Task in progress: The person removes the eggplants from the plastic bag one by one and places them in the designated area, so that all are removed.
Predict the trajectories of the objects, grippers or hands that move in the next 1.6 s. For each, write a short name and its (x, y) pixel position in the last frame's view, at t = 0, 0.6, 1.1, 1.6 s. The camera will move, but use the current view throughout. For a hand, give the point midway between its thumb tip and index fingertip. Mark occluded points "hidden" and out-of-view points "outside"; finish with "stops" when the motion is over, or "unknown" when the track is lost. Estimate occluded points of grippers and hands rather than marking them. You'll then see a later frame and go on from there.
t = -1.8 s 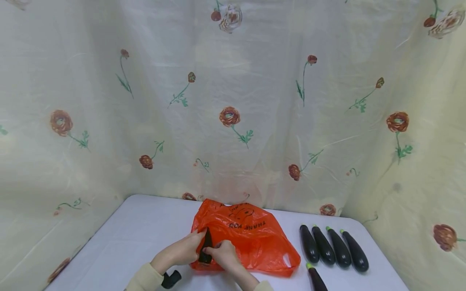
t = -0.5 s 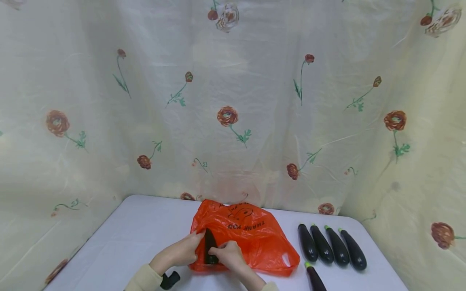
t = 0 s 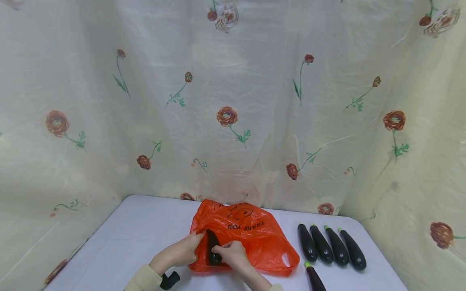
dark purple eggplant: (213, 247) (219, 251) (228, 259) (232, 264)
right hand: (222, 244) (229, 246) (238, 254) (242, 260)

